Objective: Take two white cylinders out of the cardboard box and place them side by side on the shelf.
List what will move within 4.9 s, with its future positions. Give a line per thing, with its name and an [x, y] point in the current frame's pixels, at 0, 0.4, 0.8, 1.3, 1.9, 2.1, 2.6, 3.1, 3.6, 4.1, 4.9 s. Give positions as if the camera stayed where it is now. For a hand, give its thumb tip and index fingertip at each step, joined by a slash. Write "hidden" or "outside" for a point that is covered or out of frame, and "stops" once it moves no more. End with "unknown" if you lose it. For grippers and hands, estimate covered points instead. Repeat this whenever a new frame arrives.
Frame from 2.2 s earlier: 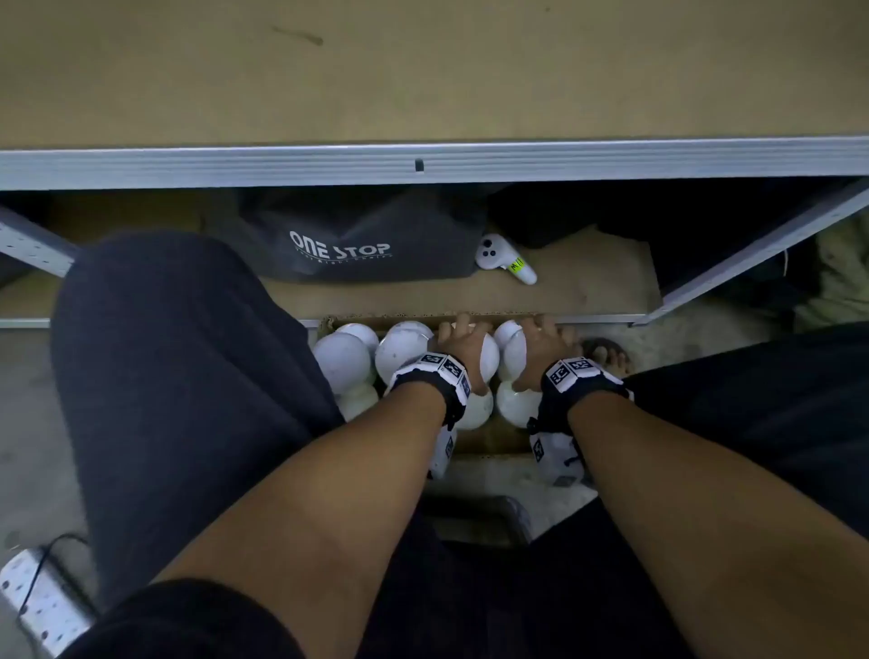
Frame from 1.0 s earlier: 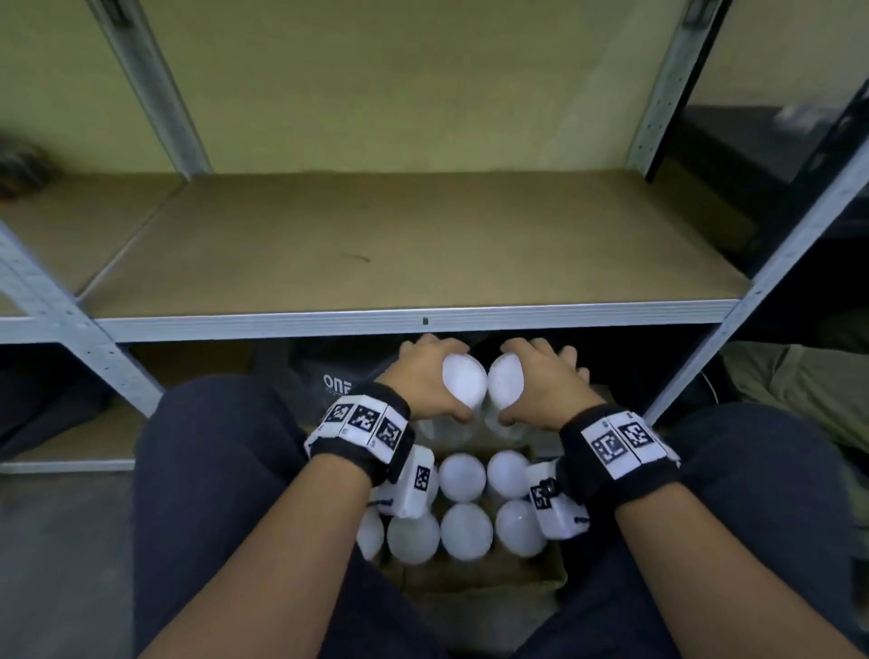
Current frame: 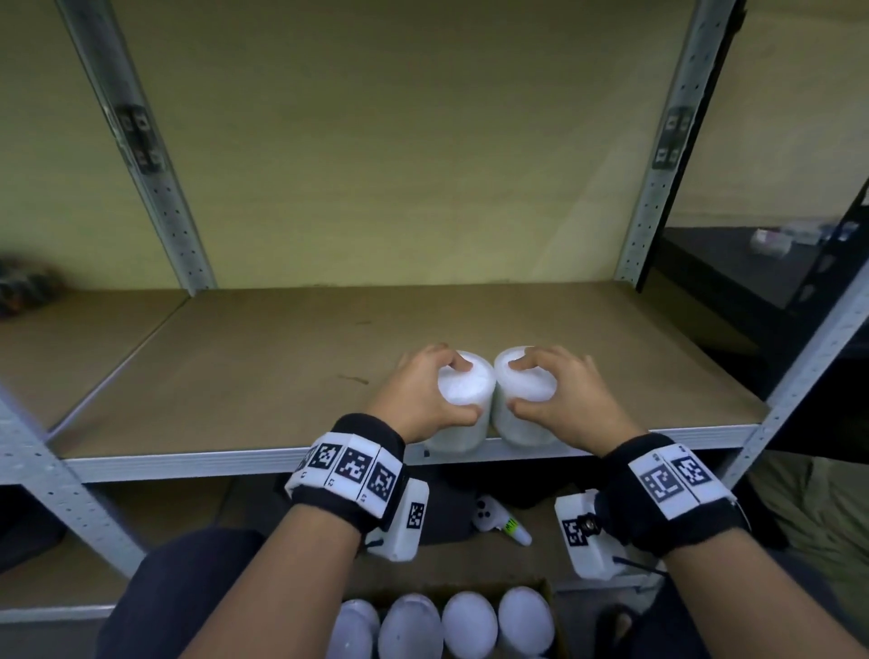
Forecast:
white cylinder: [462, 399] [462, 399] [464, 397] [479, 363] [490, 315] [491, 303] [494, 279] [495, 275] [486, 277] stops
white cylinder: [523, 395] [528, 395] [527, 393] [535, 364] [534, 318] [530, 305] [530, 281] stops
left hand: [479, 410]/[467, 374] [479, 406]/[469, 363] [458, 387]/[471, 383] [474, 346]/[484, 347] [483, 302]/[493, 302] [483, 286]/[490, 287] [489, 265]/[495, 265] [490, 277]/[491, 256] [465, 314]/[461, 293] [401, 473]/[401, 434] [349, 635]/[349, 581]
right hand: [508, 406]/[509, 369] [523, 396]/[524, 358] [541, 392]/[528, 381] [554, 356]/[541, 350] [553, 306]/[544, 303] [549, 293]/[541, 290] [542, 267]/[537, 266] [537, 270]/[536, 260] [514, 311]/[511, 293] [463, 448]/[459, 426] [406, 617]/[416, 588]

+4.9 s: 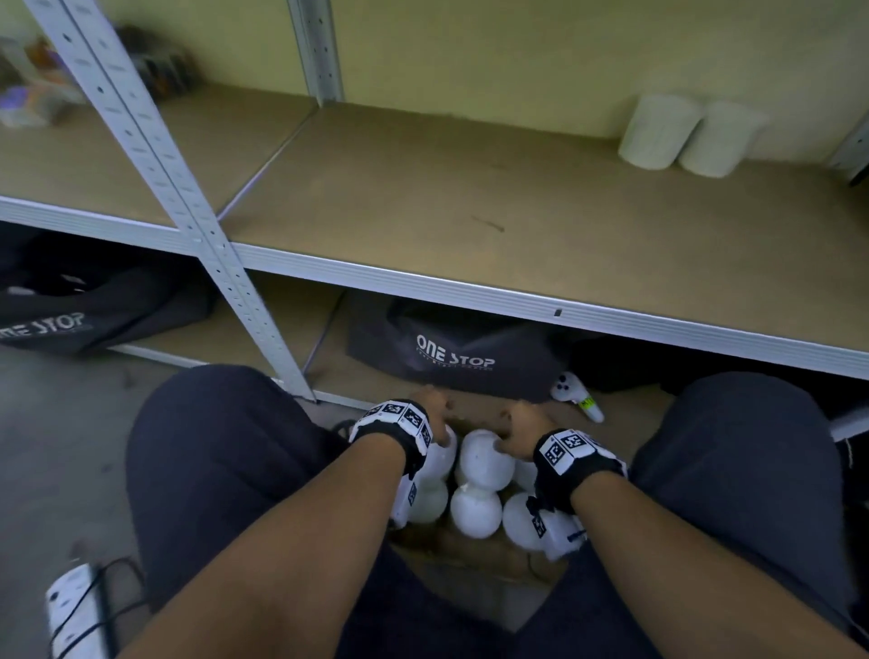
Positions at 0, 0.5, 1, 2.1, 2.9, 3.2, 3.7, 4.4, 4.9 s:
white cylinder: [437, 455] [439, 440] [443, 437] [498, 326] [547, 239] [550, 238] [548, 233] [556, 154] [562, 127]
white cylinder: [485, 461] [477, 457] [478, 455] [556, 338] [603, 263] [611, 261] [609, 253] [604, 162] [604, 132]
left hand: [447, 442]/[447, 404] [440, 502]/[443, 419] [443, 476]/[443, 425] [494, 363]/[509, 273] [556, 250]/[551, 208] [567, 245]/[566, 200] [544, 219]/[563, 215] [553, 133]/[564, 137] [559, 100]/[570, 104]
right hand: [494, 444]/[503, 425] [469, 489]/[478, 431] [468, 490]/[477, 435] [552, 374]/[557, 287] [594, 267]/[615, 212] [597, 286]/[623, 212] [635, 253]/[618, 235] [624, 157]/[615, 144] [622, 120]/[614, 113]

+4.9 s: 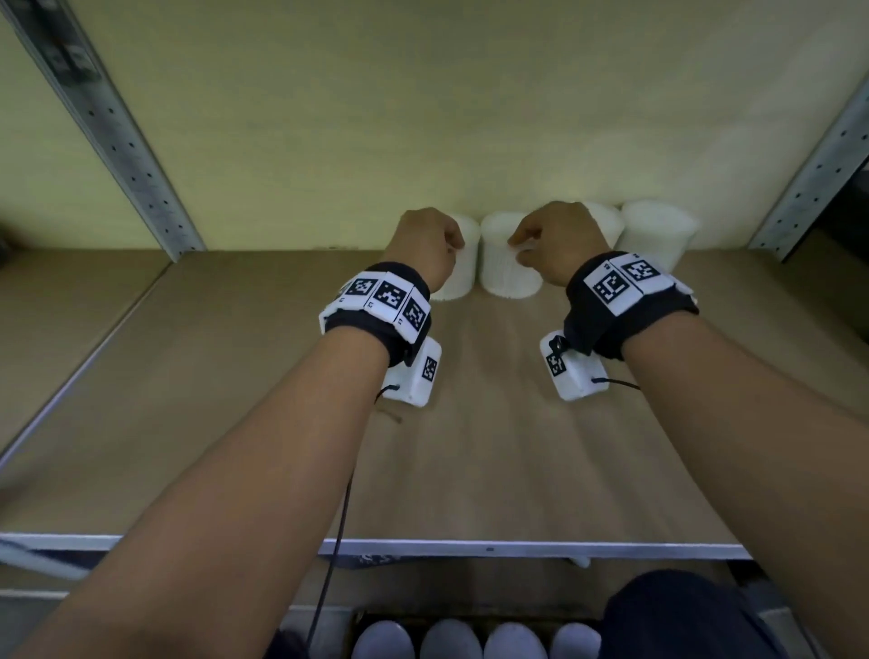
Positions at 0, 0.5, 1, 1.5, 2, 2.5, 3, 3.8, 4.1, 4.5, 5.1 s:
left hand: [442, 239]/[458, 237] [446, 229]/[460, 226] [475, 297]/[469, 259] [565, 550]/[550, 475] outside/[549, 637] outside outside outside outside outside/[519, 620] outside/[514, 535]
right hand: [523, 250]/[513, 240] [522, 238]/[513, 226] [543, 314]/[545, 277] [607, 541]/[599, 486] outside/[626, 645] outside outside outside outside outside/[566, 632] outside/[597, 547]

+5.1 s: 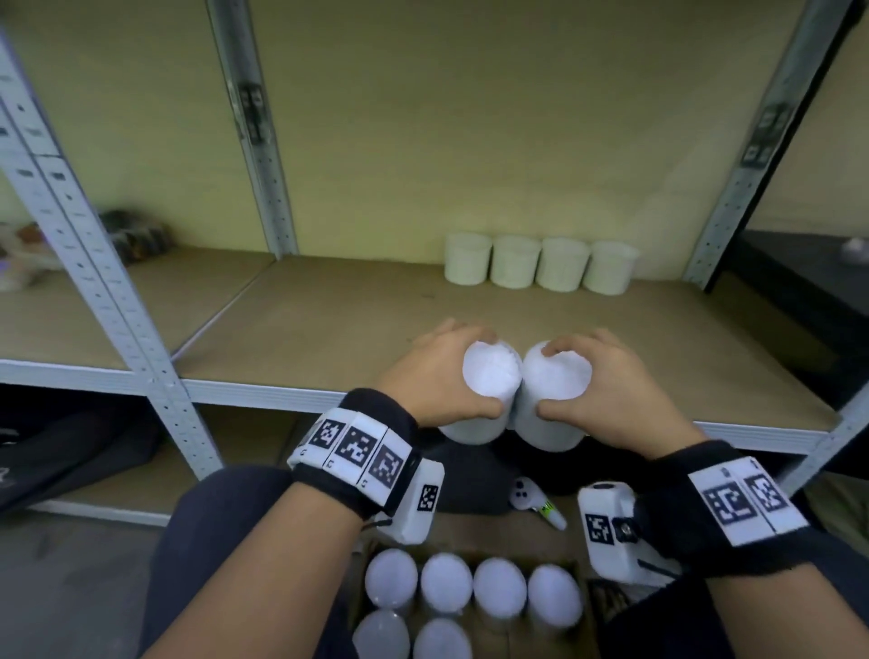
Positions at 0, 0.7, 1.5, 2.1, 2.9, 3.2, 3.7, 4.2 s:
white cylinder: [485, 390] [468, 361] [454, 347] [398, 298] [383, 263] stops
white cylinder: [551, 394] [525, 367] [512, 349] [446, 299] [423, 261] [426, 259] stops
left hand: [502, 405]/[499, 339] [486, 364]/[473, 335] [456, 334]/[456, 327] [397, 283]/[397, 280] [383, 244]/[383, 243] [389, 239]/[389, 238] [392, 260]/[389, 240] [396, 292]/[393, 271]
right hand: [537, 410]/[540, 355] [512, 370]/[520, 335] [512, 349]/[513, 335] [446, 293]/[448, 284] [435, 252]/[426, 246] [436, 248]/[430, 241] [436, 259]/[437, 238] [446, 311]/[449, 281]

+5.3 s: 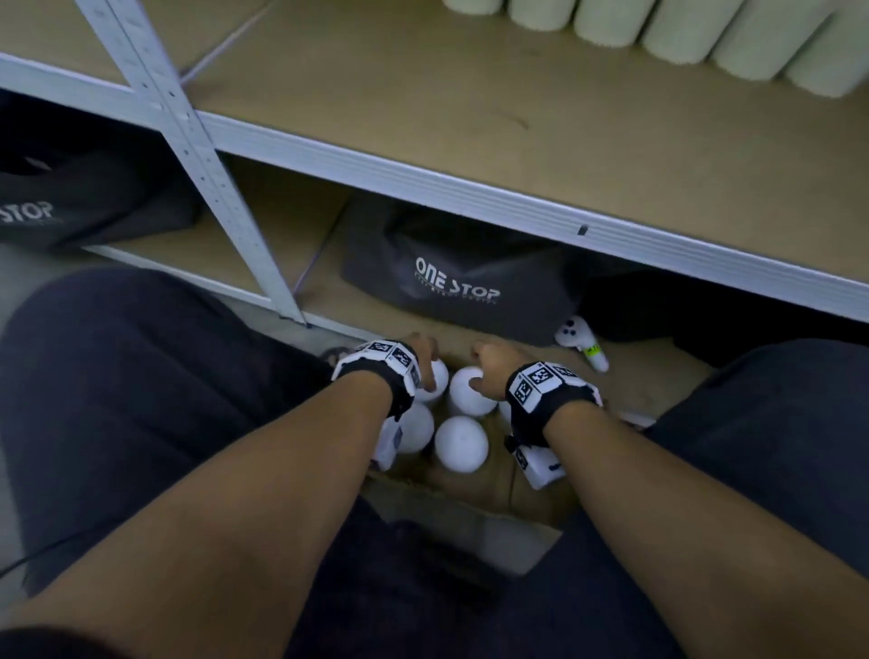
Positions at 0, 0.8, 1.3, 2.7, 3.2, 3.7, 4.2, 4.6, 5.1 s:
white cylinder: [414, 427] [416, 423] [426, 420] [639, 119] [630, 124] [644, 120] [735, 104] [813, 76] [841, 49]
white cylinder: [460, 444] [450, 442] [460, 432] [761, 156] [743, 144] [742, 142] [831, 128] outside outside
left hand: [430, 389]/[427, 370] [420, 474]/[427, 437] [431, 454]/[437, 408] [643, 151]/[640, 81] [645, 139]/[631, 93] [620, 113]/[632, 104] [707, 103]/[721, 98] [784, 72]/[797, 69] [785, 61]/[838, 39]
right hand: [470, 380]/[476, 359] [440, 477]/[449, 429] [453, 458]/[455, 412] [683, 172]/[710, 122] [676, 159]/[702, 120] [721, 156]/[709, 128] [799, 149]/[798, 131] [863, 120]/[863, 112] outside

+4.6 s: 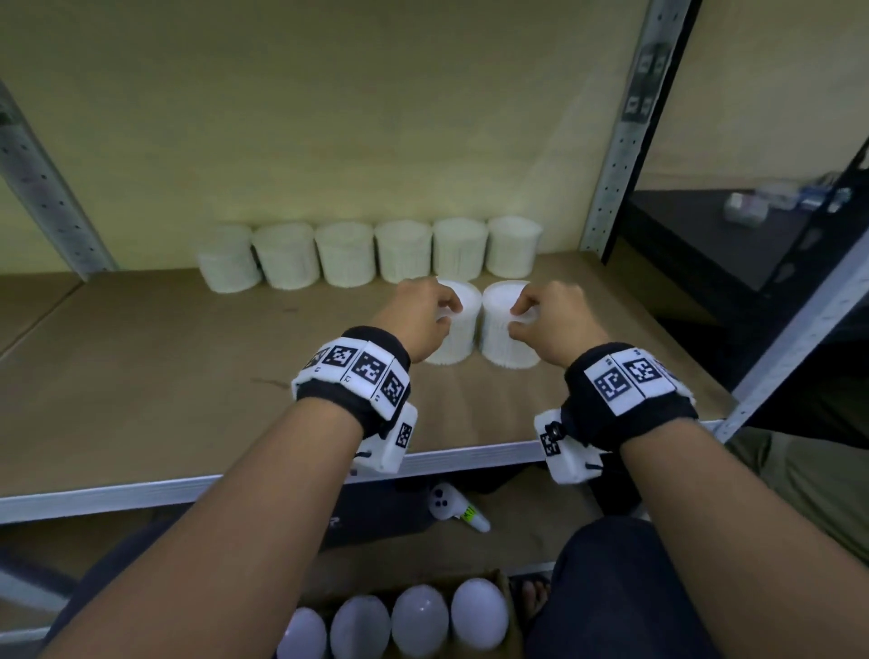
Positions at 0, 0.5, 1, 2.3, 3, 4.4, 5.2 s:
white cylinder: [455, 321] [482, 279] [485, 271] [462, 300] stops
white cylinder: [509, 323] [526, 277] [525, 266] [519, 314] stops
white cylinder: [420, 620] [420, 620] [420, 620] [420, 620] [432, 617] [434, 596] [411, 490]
white cylinder: [479, 613] [479, 613] [479, 613] [479, 613] [479, 609] [474, 589] [496, 491]
left hand: [446, 311]/[458, 302] [461, 285]/[488, 263] [467, 288]/[491, 256] [455, 526]/[460, 489] [432, 630]/[434, 585] [432, 647]/[432, 570] [415, 557]/[431, 443]
right hand: [514, 322]/[515, 313] [534, 282]/[536, 274] [533, 271]/[536, 261] [502, 511]/[499, 490] [473, 609]/[477, 574] [468, 629]/[462, 553] [465, 567]/[466, 452]

